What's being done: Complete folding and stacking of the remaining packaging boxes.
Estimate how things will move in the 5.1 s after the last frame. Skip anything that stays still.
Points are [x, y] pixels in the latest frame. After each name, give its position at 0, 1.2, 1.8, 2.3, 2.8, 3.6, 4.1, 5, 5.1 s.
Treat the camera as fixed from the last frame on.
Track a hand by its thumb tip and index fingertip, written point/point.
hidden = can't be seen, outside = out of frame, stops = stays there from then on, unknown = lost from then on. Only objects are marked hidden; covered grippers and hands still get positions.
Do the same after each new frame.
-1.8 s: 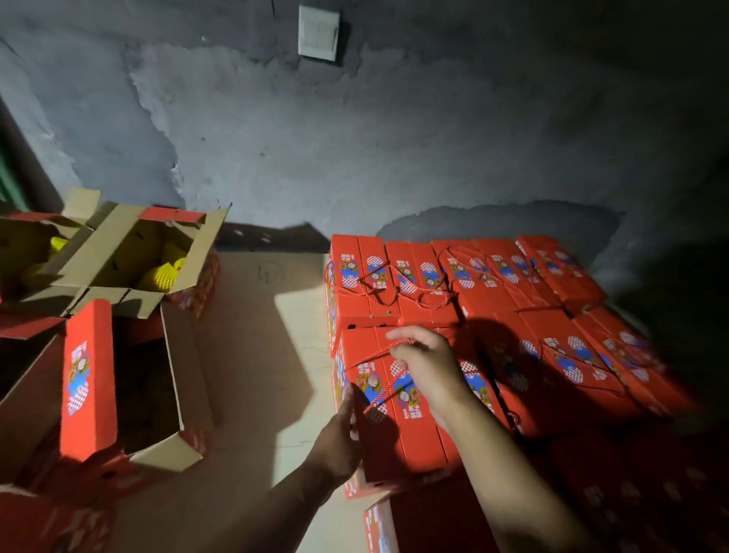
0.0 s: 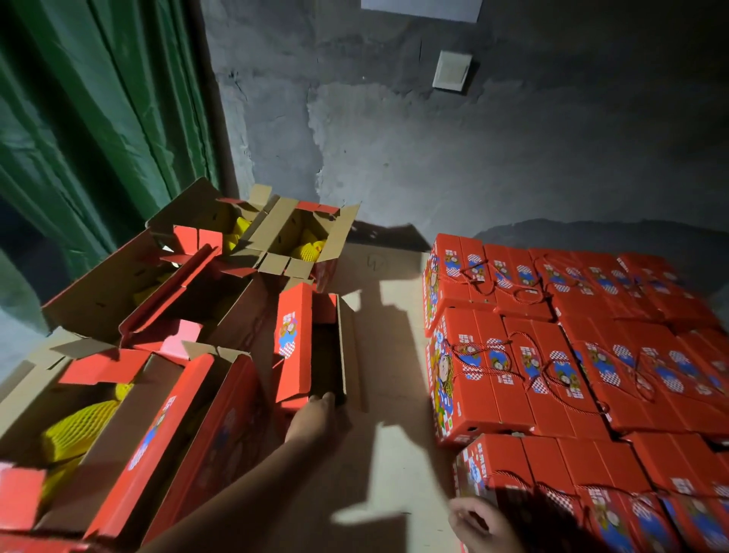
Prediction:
red fruit gift box with cord handles: [313, 353] outside outside outside outside outside outside stops
left hand: [345, 415]/[333, 409] outside outside outside/[284, 539] outside/[283, 523] outside outside outside outside
right hand: [453, 530]/[447, 519] outside outside outside outside outside outside outside outside

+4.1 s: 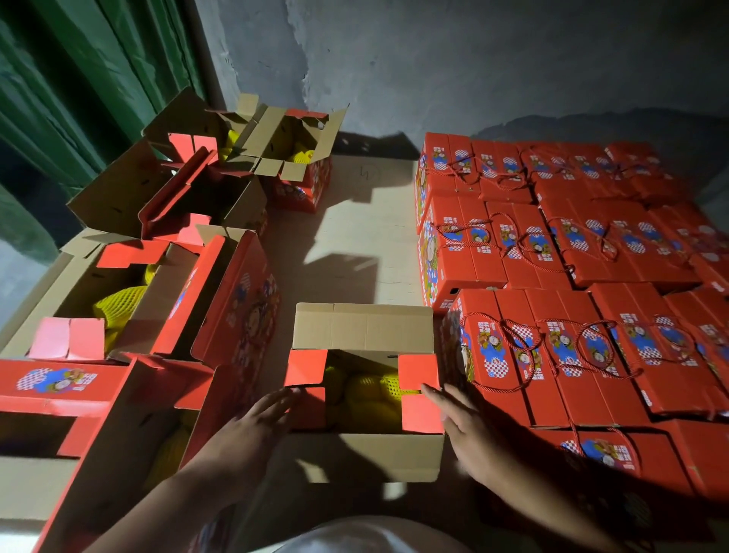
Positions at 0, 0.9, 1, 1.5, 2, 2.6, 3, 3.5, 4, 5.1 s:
left hand: [263, 435]/[305, 392] [284, 442]/[303, 406] [279, 427]/[293, 391] [315, 432]/[310, 372] [302, 451]/[308, 390] [306, 433]/[313, 377] [300, 403]/[312, 382] [302, 390]/[295, 344] [323, 399]/[307, 352] [310, 381]/[283, 349]
right hand: [448, 415]/[422, 385] [441, 442]/[433, 406] [438, 425]/[433, 396] [418, 396]/[420, 363] [406, 439]/[414, 380] [404, 437]/[412, 377] [419, 405]/[417, 366] [418, 383]/[430, 341] [407, 397]/[424, 374] [400, 458]/[410, 374]

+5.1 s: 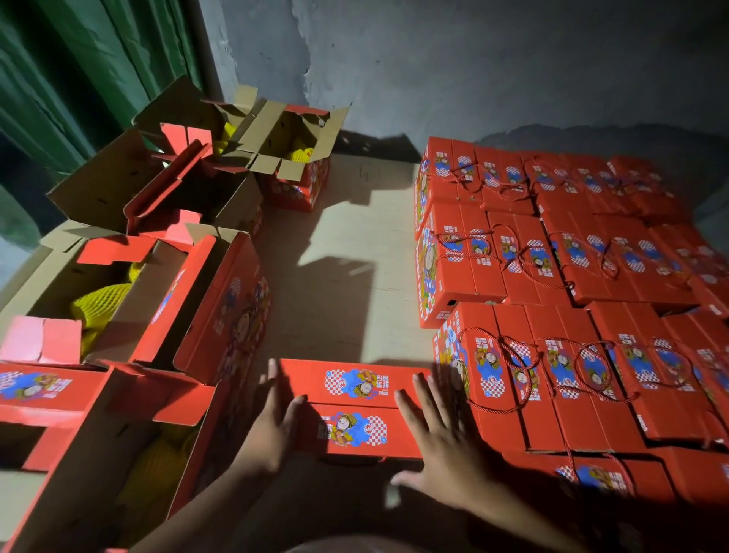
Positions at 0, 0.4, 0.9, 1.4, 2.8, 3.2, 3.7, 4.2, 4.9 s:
red fruit gift box with cord handles: [355, 410] [352, 407] [359, 407] [373, 298] [403, 181] stops
red fruit gift box with cord handles: [294, 153] [294, 153] [294, 153] [294, 153] [293, 147] [298, 143] [307, 142] [325, 174] [354, 280]
left hand: [300, 395]/[272, 359] [299, 406]/[301, 411] [276, 458]/[273, 442] [336, 286]/[322, 279] [315, 187]/[298, 184] [303, 179]/[301, 160] [322, 170]/[320, 173] [345, 206]/[346, 209] [363, 337]/[370, 337]
right hand: [390, 479]/[404, 391] [351, 425]/[365, 369] [360, 353]/[357, 340] [360, 223]/[346, 203] [383, 182]/[391, 168] [381, 178]/[393, 168] [381, 177]/[393, 164] [394, 174]/[383, 170] [403, 319]/[402, 304]

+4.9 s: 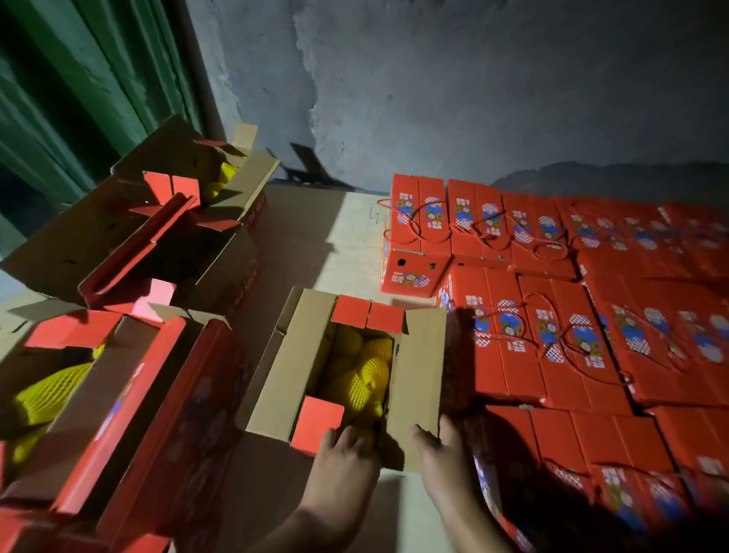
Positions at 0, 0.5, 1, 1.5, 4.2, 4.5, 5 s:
red fruit gift box with cord handles: [353, 374] [355, 526] outside outside hidden outside outside
left hand: [361, 459]/[371, 450] outside outside outside unknown
right hand: [413, 434]/[412, 414] outside outside outside unknown

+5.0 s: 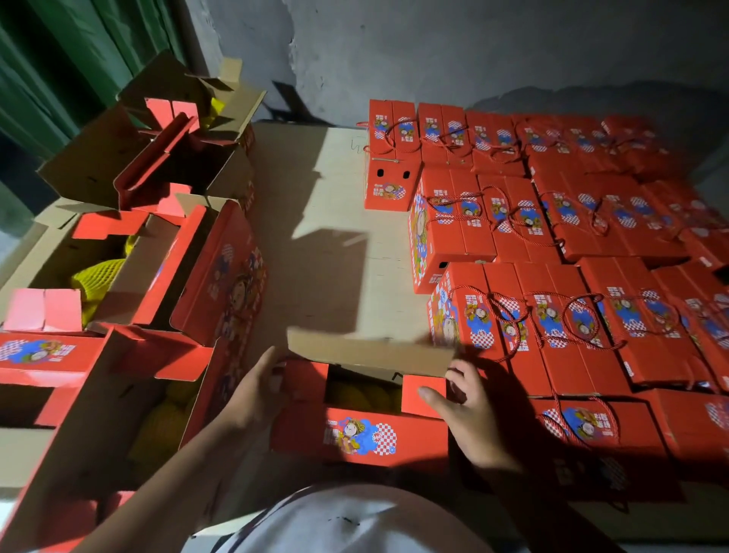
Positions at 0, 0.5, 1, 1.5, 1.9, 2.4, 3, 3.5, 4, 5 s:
red fruit gift box with cord handles: [362, 405] [363, 410] [364, 413] [362, 409] [356, 409] [366, 411] [367, 284] [390, 218] [399, 216] [395, 230]
left hand: [295, 401]/[300, 366] [325, 406]/[319, 359] [337, 404]/[337, 357] [315, 384]/[298, 361] [304, 388]/[309, 399] [292, 415]/[312, 448] [324, 282]/[339, 288] [381, 249]/[361, 211] [371, 240]/[373, 205] [238, 304]/[240, 268]
right hand: [421, 399]/[438, 369] [401, 414]/[412, 390] [389, 430]/[395, 374] [386, 478]/[397, 403] [371, 386]/[386, 357] [353, 375]/[338, 358] [360, 214]/[344, 211] [387, 152]/[376, 144] [389, 145]/[383, 139] [264, 274]/[269, 267]

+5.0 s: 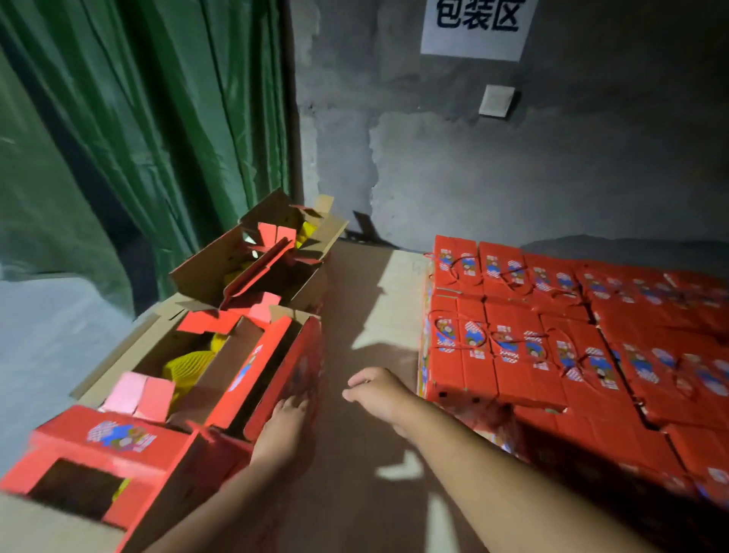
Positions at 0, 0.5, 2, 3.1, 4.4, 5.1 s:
red fruit gift box with cord handles: [194, 485] outside outside outside outside outside
left hand: [311, 421]/[317, 384] [268, 513]/[268, 527] outside outside outside/[287, 525] outside/[306, 543]
right hand: [342, 398]/[345, 390] [273, 458]/[275, 465] outside outside outside outside

